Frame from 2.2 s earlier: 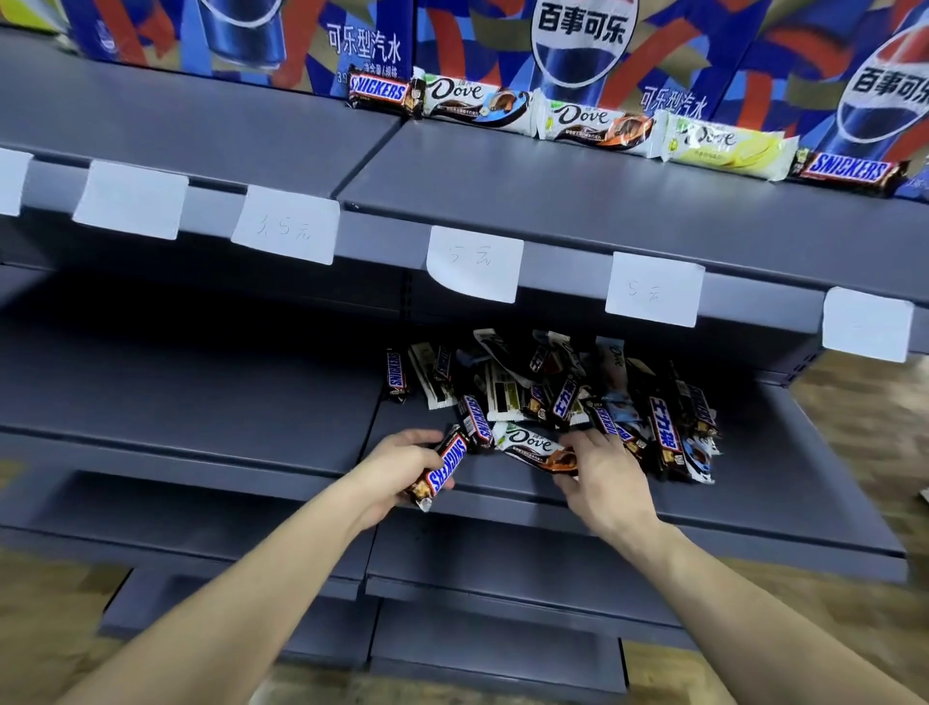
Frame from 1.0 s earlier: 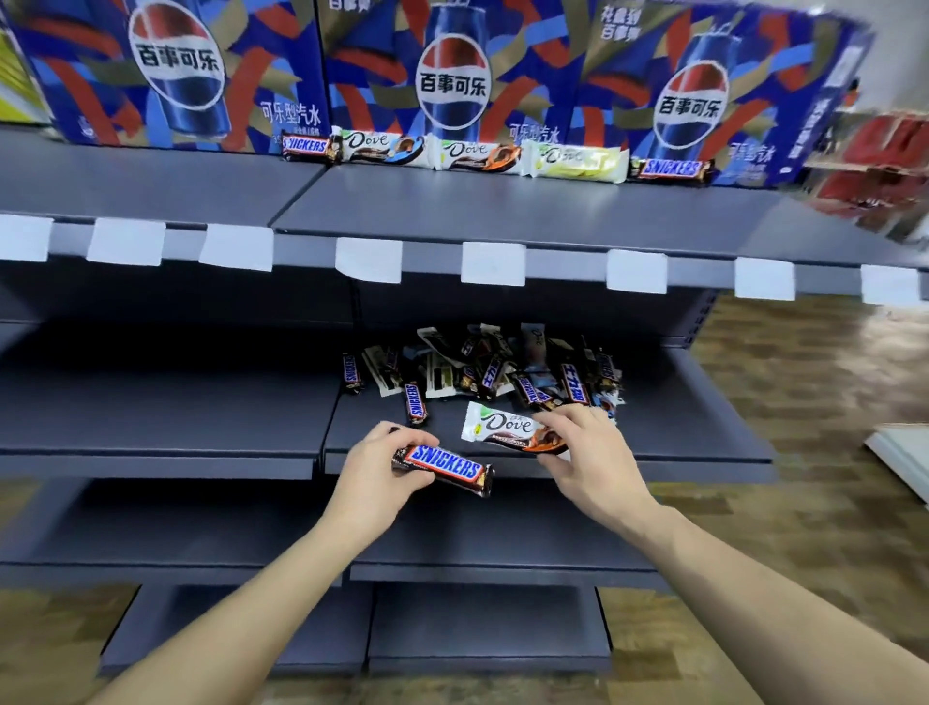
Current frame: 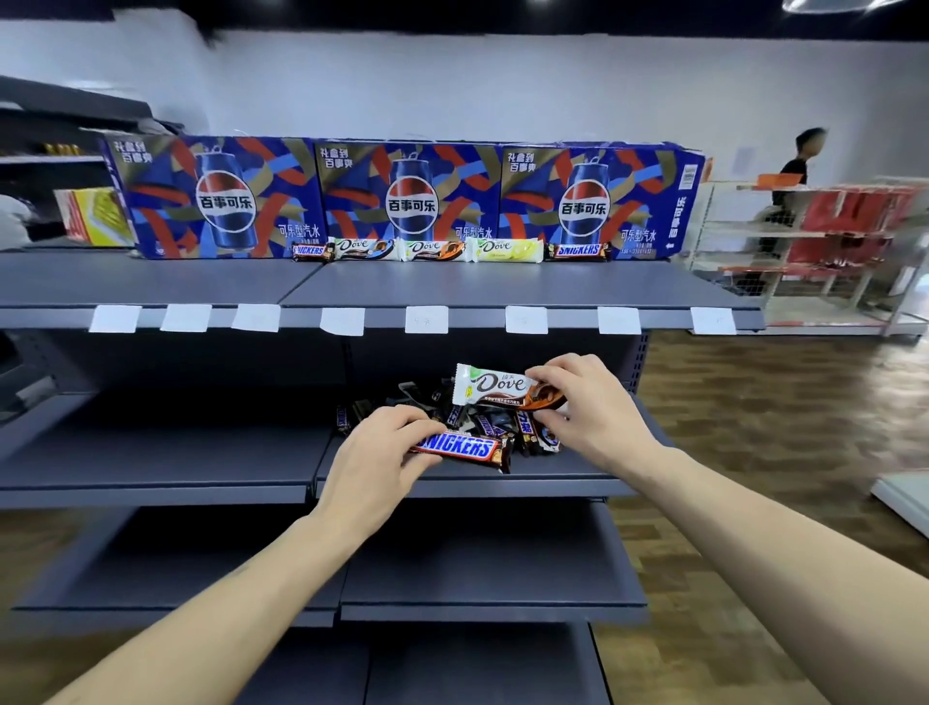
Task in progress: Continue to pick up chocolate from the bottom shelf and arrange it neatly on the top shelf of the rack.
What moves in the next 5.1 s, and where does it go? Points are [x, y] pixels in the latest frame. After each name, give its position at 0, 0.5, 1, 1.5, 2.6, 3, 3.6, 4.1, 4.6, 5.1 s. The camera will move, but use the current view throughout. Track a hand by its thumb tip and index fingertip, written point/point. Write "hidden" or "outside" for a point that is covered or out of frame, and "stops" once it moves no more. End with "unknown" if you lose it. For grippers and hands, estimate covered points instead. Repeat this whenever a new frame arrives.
Snickers bar: [459, 446] [425, 353] [385, 271] [429, 269] [410, 255] [412, 252] [506, 257] [575, 259] stops
white and orange Dove bar: [508, 390] [491, 319] [455, 264] [496, 259] [429, 251] stops
left hand: [436, 458]/[439, 426] [410, 365]/[404, 341] [365, 282]/[362, 262] [415, 276]/[412, 259] [401, 253]/[398, 239] [404, 248]/[402, 234] [504, 256]/[496, 244] [574, 261]/[564, 247] [577, 255]/[573, 243] [591, 259]/[580, 240]
right hand: [541, 413]/[530, 373] [517, 338]/[507, 303] [469, 279]/[467, 248] [509, 269]/[506, 242] [445, 262]/[444, 244] [449, 259]/[442, 239] [549, 254]/[545, 239] [624, 258]/[624, 265] [629, 265]/[626, 273] [609, 271]/[604, 268]

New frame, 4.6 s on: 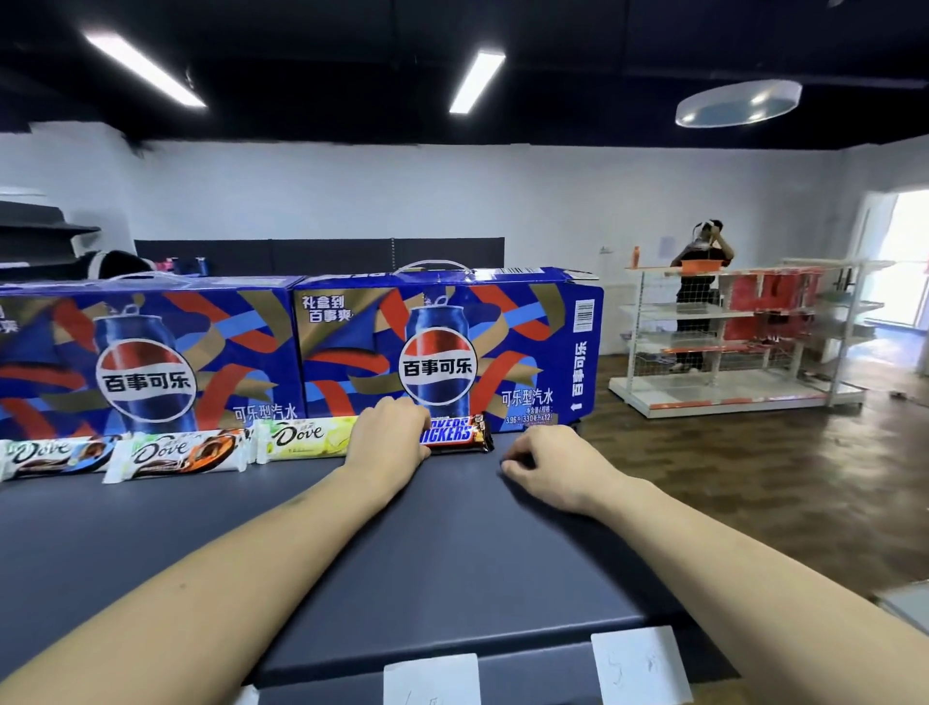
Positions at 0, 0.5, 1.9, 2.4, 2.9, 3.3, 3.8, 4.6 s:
left hand: [427, 441]/[424, 419] [429, 470]/[417, 431] outside outside outside outside outside outside
right hand: [504, 461]/[506, 468] [459, 494]/[462, 472] outside outside outside outside outside outside

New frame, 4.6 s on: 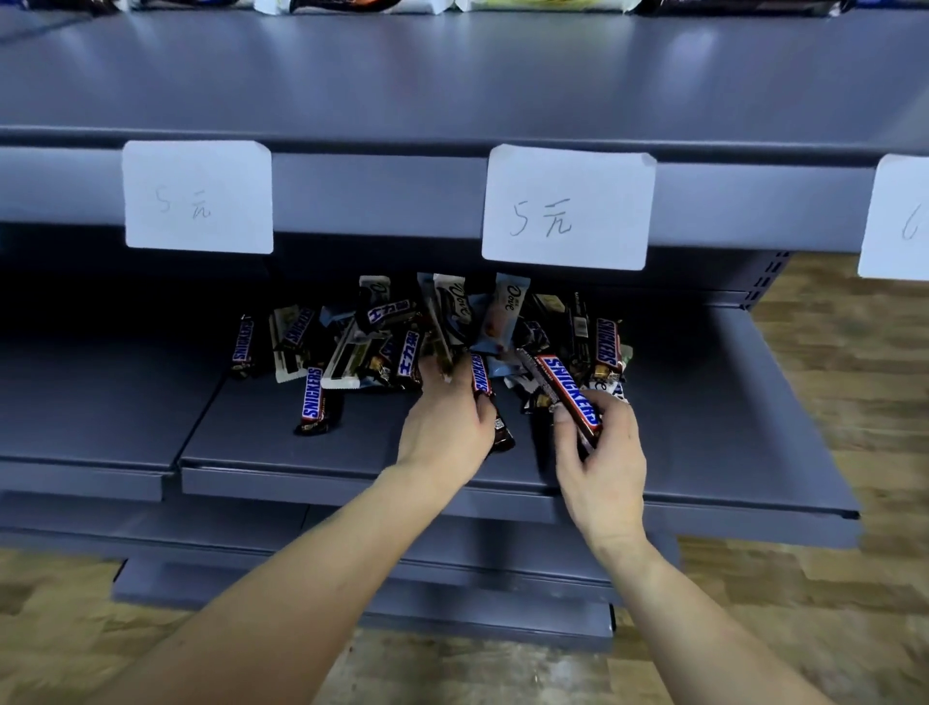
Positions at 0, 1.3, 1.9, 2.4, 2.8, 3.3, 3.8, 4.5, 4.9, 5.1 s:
Snickers bar: [569, 392] [566, 403] [559, 403] [577, 422] [633, 483] [782, 606] outside outside outside outside
light blue and pink Dove bar: hidden [510, 419] [502, 452] [521, 451] [505, 483] [531, 656] hidden outside outside outside
left hand: [480, 392]/[470, 350] [481, 428]/[508, 377] [482, 447]/[495, 407] [490, 439]/[508, 404] [473, 502]/[472, 448] outside/[471, 579] unknown
right hand: [564, 411]/[581, 393] [567, 425]/[582, 404] [565, 425]/[577, 404] [579, 446]/[591, 420] [639, 508]/[643, 476] [828, 673]/[834, 618] unknown

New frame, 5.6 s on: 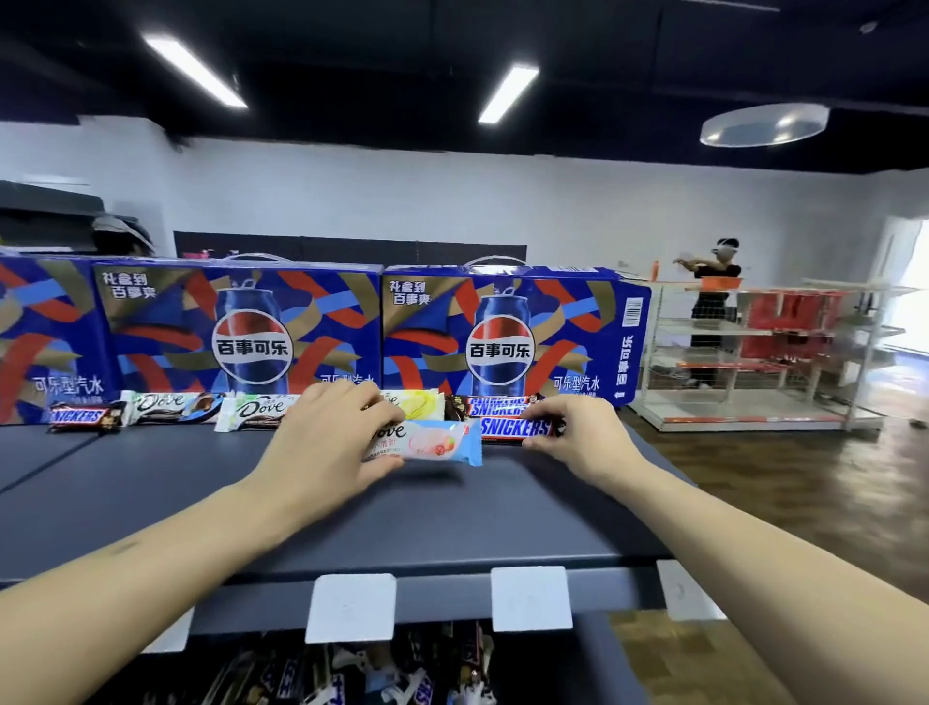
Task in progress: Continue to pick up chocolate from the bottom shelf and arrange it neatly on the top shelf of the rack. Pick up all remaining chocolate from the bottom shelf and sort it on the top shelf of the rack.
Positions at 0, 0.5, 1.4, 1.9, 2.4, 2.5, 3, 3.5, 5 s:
light blue and pink Dove bar: [422, 440] [457, 436] [530, 420] [613, 399] [605, 407] [605, 408] [600, 407] [604, 406] [594, 408]
left hand: [400, 464]/[393, 425] [441, 460]/[429, 423] [520, 438]/[508, 405] [608, 406]/[596, 382] [603, 407]/[593, 386] [601, 409]/[590, 390] [594, 402]/[587, 387] [594, 405]/[589, 385] outside
right hand: [522, 443]/[524, 418] [518, 432]/[517, 411] [572, 426]/[572, 392] [654, 428]/[640, 406] [656, 430]/[643, 425] [657, 431]/[642, 423] [660, 439]/[645, 431] [664, 446]/[646, 439] outside

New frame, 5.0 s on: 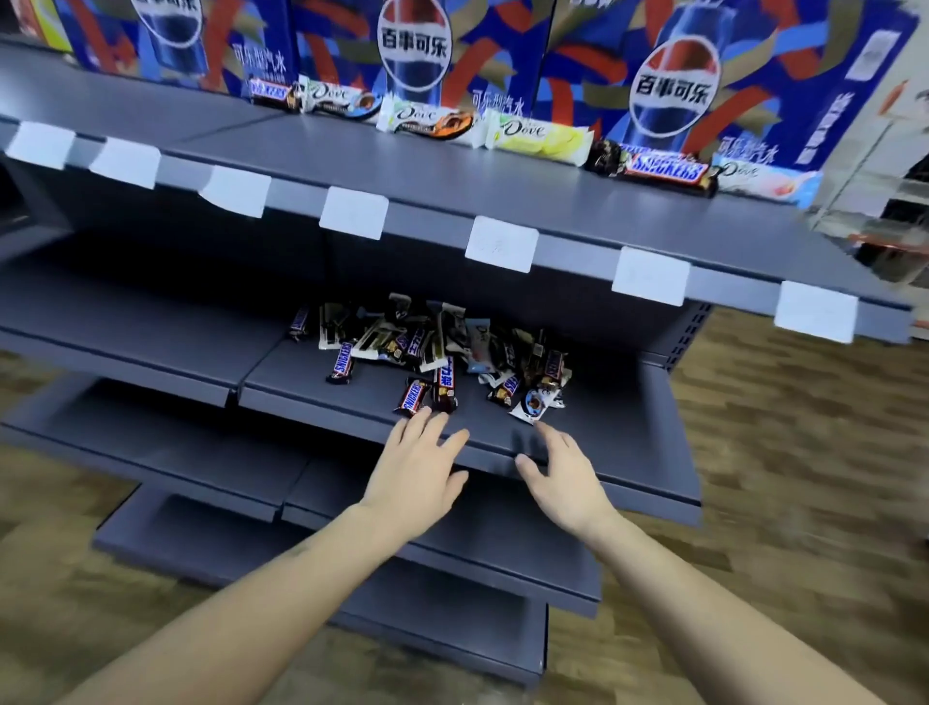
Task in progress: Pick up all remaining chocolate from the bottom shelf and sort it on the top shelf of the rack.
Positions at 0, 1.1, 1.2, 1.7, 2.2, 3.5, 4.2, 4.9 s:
Snickers bar: [446, 382] [463, 367] [468, 389] [463, 401] [442, 405] [469, 429] [399, 198] [324, 93]
white, brown and blue Dove bar: [534, 403] [565, 424] [563, 426] [539, 425] [526, 432] [515, 410] [476, 147] [390, 52]
left hand: [466, 473]/[463, 430] [469, 412]/[472, 399] [466, 416]/[473, 385] [458, 430]/[465, 399] [453, 432]/[452, 389] [454, 446]/[458, 421] [379, 218]/[388, 174] [308, 119]/[311, 74]
right hand: [522, 457]/[538, 424] [552, 450]/[581, 436] [552, 453]/[582, 437] [531, 450]/[550, 436] [540, 463]/[549, 431] [530, 444]/[532, 408] [510, 217]/[511, 136] [426, 93]/[419, 32]

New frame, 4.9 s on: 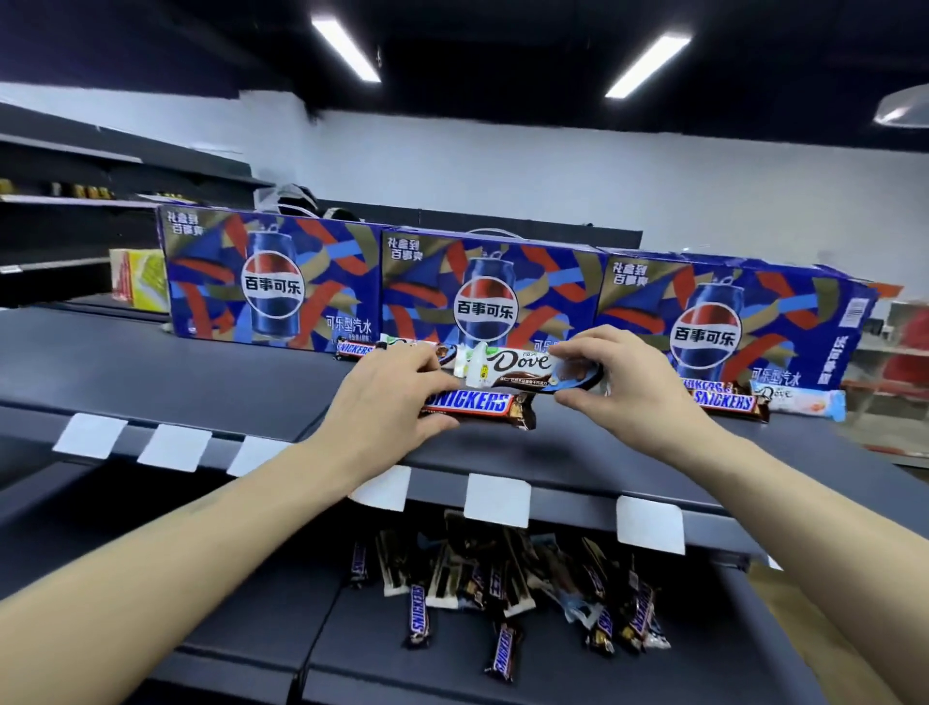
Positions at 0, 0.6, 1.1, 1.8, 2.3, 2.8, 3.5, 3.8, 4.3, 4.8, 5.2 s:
Snickers bar: [472, 403] [427, 383] [583, 396] [727, 407] [734, 406] [713, 407] stops
white, brown and blue Dove bar: [528, 369] [509, 365] [648, 370] [745, 362] [745, 363] [653, 363] [451, 357] [419, 354] [413, 353] [416, 361] [416, 361]
left hand: [456, 424]/[456, 385] [416, 388]/[420, 364] [577, 410]/[571, 381] [717, 414]/[712, 399] [720, 409]/[717, 387] [599, 387]/[583, 391] [404, 366]/[395, 359] [382, 372]/[379, 352] [374, 372]/[383, 361] [408, 427]/[400, 393] [413, 671]/[412, 597]
right hand: [559, 396]/[548, 352] [535, 384]/[529, 351] [666, 391]/[662, 358] [764, 384]/[757, 350] [762, 383]/[757, 350] [671, 383]/[664, 350] [468, 372]/[469, 347] [438, 368]/[435, 347] [424, 367]/[432, 339] [422, 413]/[437, 363] [459, 667]/[473, 586]

